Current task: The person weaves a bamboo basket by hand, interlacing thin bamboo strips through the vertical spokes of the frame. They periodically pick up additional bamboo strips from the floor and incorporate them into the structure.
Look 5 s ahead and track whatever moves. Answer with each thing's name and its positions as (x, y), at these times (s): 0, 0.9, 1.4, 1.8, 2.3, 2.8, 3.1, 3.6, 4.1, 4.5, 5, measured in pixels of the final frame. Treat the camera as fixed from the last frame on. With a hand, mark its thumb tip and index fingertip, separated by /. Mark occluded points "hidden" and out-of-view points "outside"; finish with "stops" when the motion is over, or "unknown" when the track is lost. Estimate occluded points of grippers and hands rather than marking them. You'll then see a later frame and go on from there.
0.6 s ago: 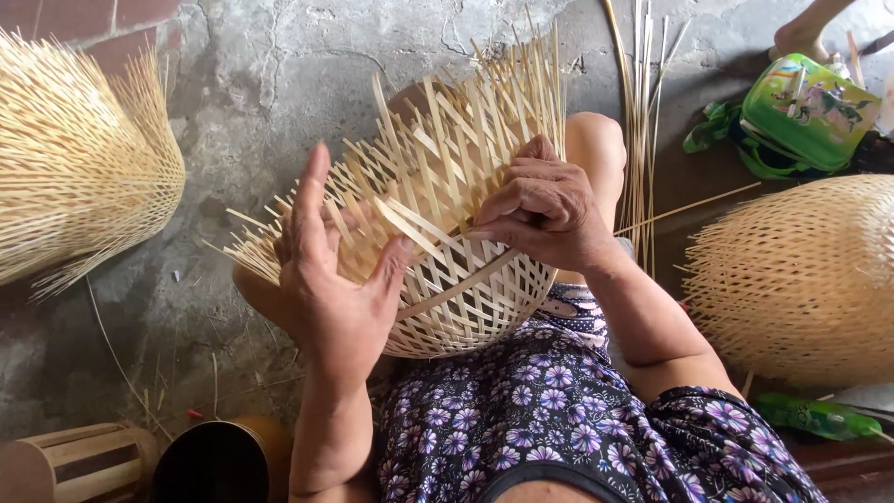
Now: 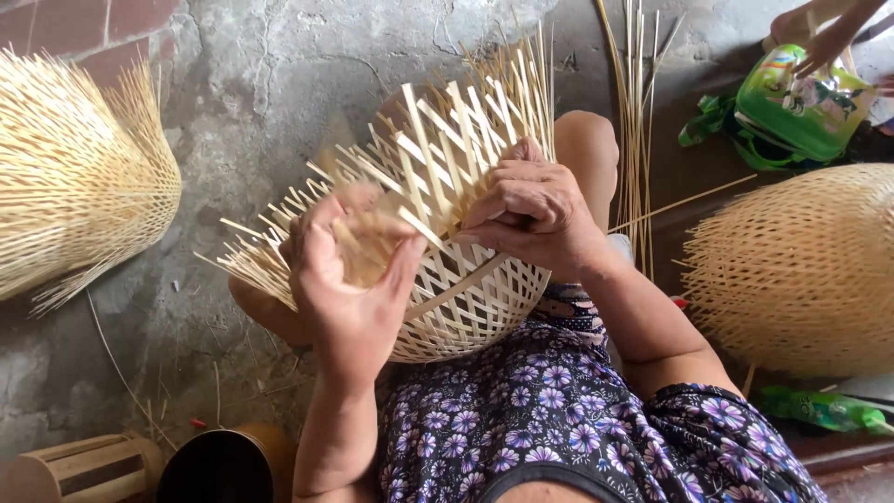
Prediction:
partly woven bamboo basket: (433, 235) (457, 210) (478, 208) (468, 208) (457, 203) (454, 207) (456, 205) (440, 209) (422, 219) (424, 208) (433, 205)
left hand: (412, 234)/(387, 225) (457, 242)/(442, 234) (459, 237)/(446, 226) (459, 240)/(448, 228) (459, 239)/(447, 228) (459, 243)/(450, 230) (453, 240)/(442, 227) (454, 239)/(446, 226) (463, 242)/(447, 234) (463, 243)/(446, 236) (444, 237)/(439, 225)
right hand: (462, 240)/(480, 224) (528, 179)/(538, 166) (500, 194)/(494, 159) (498, 180)/(492, 160) (496, 193)/(486, 172) (487, 196)/(486, 177) (509, 191)/(503, 177) (478, 205)/(470, 176) (473, 213)/(475, 192) (457, 220)/(459, 189) (483, 235)/(475, 205)

